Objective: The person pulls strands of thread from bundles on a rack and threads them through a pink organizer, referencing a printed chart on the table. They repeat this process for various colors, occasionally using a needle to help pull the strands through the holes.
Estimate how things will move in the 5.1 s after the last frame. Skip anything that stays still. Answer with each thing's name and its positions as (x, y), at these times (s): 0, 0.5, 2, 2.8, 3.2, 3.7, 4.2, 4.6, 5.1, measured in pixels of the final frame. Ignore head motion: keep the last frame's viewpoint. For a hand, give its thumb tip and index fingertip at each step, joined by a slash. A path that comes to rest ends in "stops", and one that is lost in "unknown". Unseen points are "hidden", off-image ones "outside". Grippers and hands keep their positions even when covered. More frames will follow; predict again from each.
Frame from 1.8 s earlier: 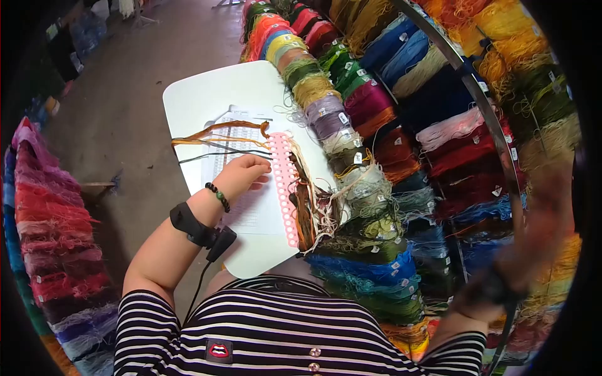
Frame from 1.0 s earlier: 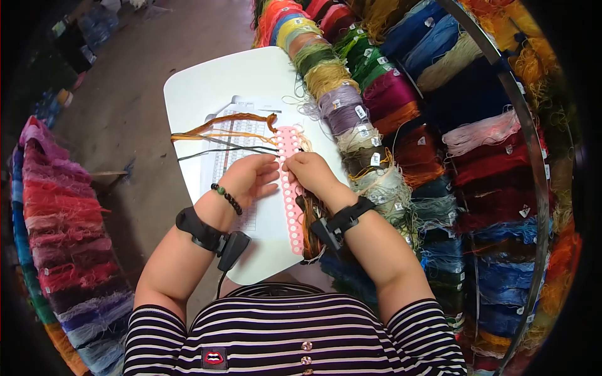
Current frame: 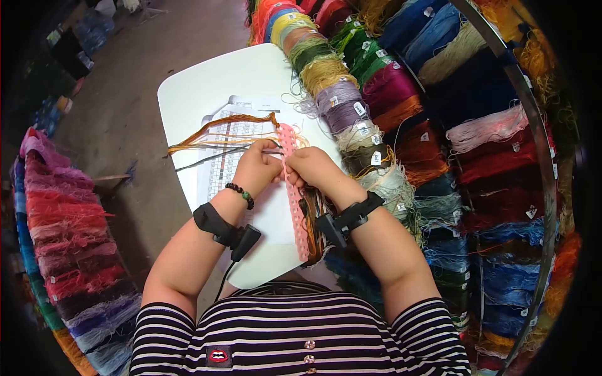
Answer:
lavender thread strand: hidden (282, 168) hidden (265, 164) (262, 176) (283, 164) (176, 142) (217, 155) (217, 155)
left hand: (279, 165)/(275, 149) (274, 154)/(271, 143) (286, 164)/(282, 150) (246, 152)/(253, 140) (253, 167)/(254, 144) (271, 166)/(278, 140) (109, 129)/(121, 122) (184, 208)/(170, 186) (204, 213)/(180, 180)
right hand: (290, 161)/(288, 171) (293, 166)/(291, 164) (292, 163)/(297, 165) (294, 168)/(297, 164) (296, 167)/(297, 164) (301, 165)/(298, 163) (300, 167)/(297, 161) (305, 209)/(311, 204) (302, 213)/(314, 208)

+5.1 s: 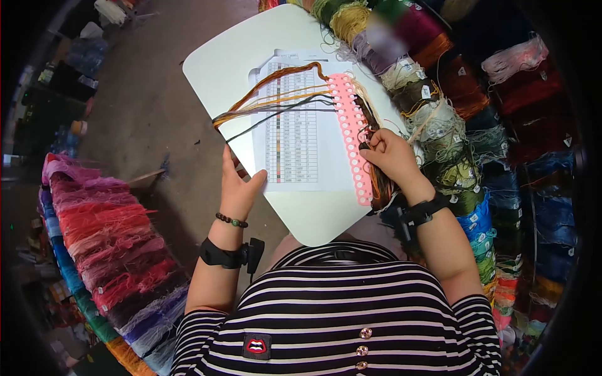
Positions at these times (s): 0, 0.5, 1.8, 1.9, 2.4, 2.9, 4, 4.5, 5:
pink thread organizer: (351, 136) (352, 137) (339, 123) (331, 114) (322, 100) stops
bunch of orange-brown and gray threads: (248, 98) (248, 98) (261, 78) (279, 59) (262, 56) stops
small black thread snips: (364, 147) (364, 146) (347, 137) (337, 128) (324, 116) (324, 117) (327, 117) hidden hidden
left hand: (262, 172)/(229, 144) (262, 172)/(231, 144) (265, 121)/(266, 108) (280, 70)/(280, 65) (344, 16)/(341, 16) (339, 12)/(339, 16) (334, 11)/(335, 12) (324, 23)/(327, 27) (320, 31)/(328, 31)
right hand: (365, 155)/(375, 149) (364, 154)/(376, 149) (333, 150)/(356, 119) (321, 141)/(345, 113) (305, 125)/(335, 104) (305, 125)/(338, 103) (308, 124)/(339, 104) (333, 56)/(343, 54) (344, 10)/(347, 15)

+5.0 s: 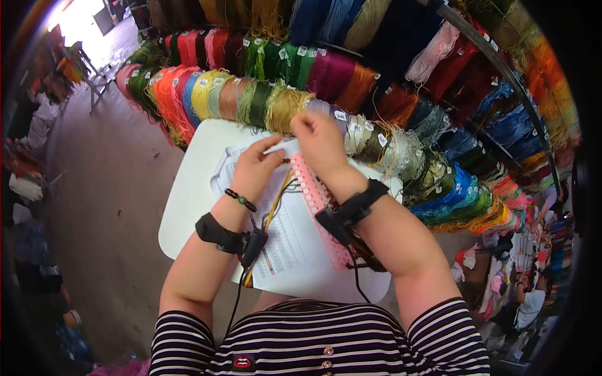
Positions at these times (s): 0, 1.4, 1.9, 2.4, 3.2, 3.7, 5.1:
lavender thread strand: hidden hidden hidden hidden (264, 228) (267, 225) (251, 200)
pale gold thread strand: (287, 139) (307, 195) (311, 193) (310, 196) (235, 186) (244, 189) (244, 189)
bunch of orange-brown and gray threads: (265, 216) (265, 216) (265, 216) (265, 216) (265, 216) (254, 237) (212, 197)
left hand: (279, 152)/(280, 143) (303, 194)/(300, 188) (312, 195)/(304, 181) (304, 188)/(299, 178) (149, 180)/(153, 173) (249, 268)/(242, 263) (250, 265)/(239, 248)
right hand: (295, 123)/(297, 123) (315, 191)/(317, 201) (320, 190)/(320, 198) (320, 189)/(316, 190) (321, 192)/(317, 188) (334, 237)/(344, 219) (333, 238)/(343, 219)

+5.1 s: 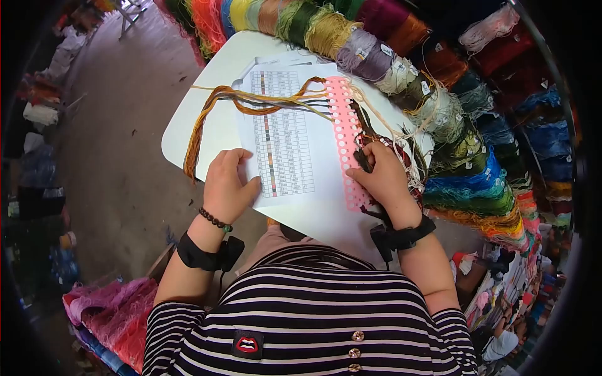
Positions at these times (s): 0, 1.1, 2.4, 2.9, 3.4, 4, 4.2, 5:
left hand: (253, 180)/(246, 156) (256, 184)/(248, 158) (252, 11)/(252, 12) (259, 14)/(258, 16) (258, 18)/(258, 20) (257, 16)/(257, 16) stops

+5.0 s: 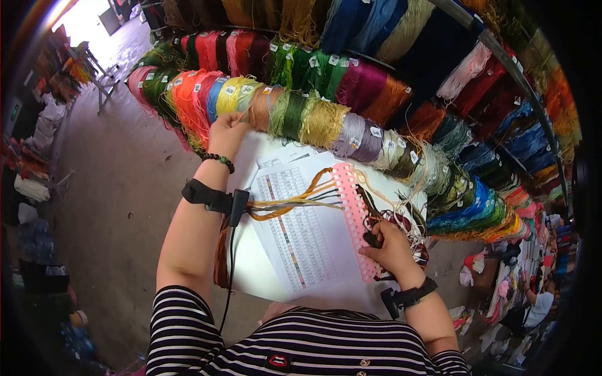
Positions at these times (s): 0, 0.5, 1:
copper-tan thread strand: (248, 110) (253, 109) (252, 127)

